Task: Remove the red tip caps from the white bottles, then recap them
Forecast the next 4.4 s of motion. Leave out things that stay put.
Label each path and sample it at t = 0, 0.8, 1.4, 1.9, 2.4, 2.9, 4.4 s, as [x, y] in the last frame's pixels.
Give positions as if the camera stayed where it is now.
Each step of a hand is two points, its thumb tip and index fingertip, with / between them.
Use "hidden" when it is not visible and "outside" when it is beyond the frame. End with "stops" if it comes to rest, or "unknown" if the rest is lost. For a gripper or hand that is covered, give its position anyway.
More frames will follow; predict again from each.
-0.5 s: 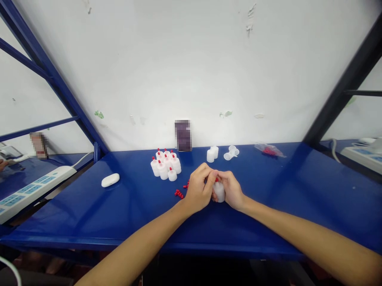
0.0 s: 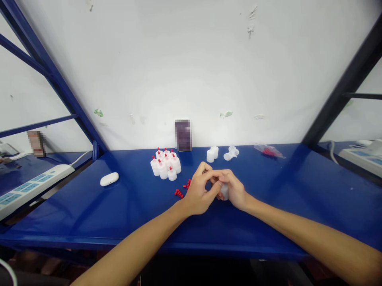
white plastic squeeze bottle: [224, 191] [224, 181] hidden hidden [220, 181] [215, 179] [163, 160]
small red tip cap: hidden hidden hidden hidden [213, 174] hidden [162, 155]
left hand: [222, 181]/[226, 182] [169, 165]/[170, 161] [183, 184]/[184, 185] [185, 184]/[186, 184] [215, 178]/[214, 176] [211, 182]/[214, 182] [171, 157]/[169, 156]
right hand: [217, 177]/[216, 188] [223, 174]/[215, 177] [206, 178]/[205, 187] [206, 179]/[207, 191] [215, 167]/[213, 185] [210, 176]/[209, 178] [242, 148]/[237, 145]

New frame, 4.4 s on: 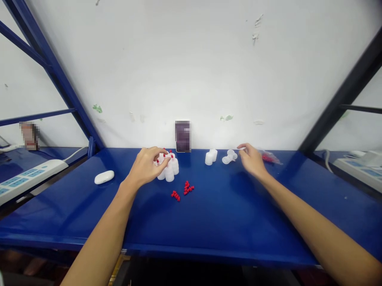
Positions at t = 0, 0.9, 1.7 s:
white nozzle lid: [226, 160] [235, 165] [232, 182]
white nozzle lid: [231, 153] hidden [229, 162]
left hand: [169, 158]/[168, 156] [235, 170]/[230, 159] [229, 178]/[228, 172]
right hand: [240, 152]/[236, 149] [232, 157]/[233, 157] [226, 160]/[225, 160]

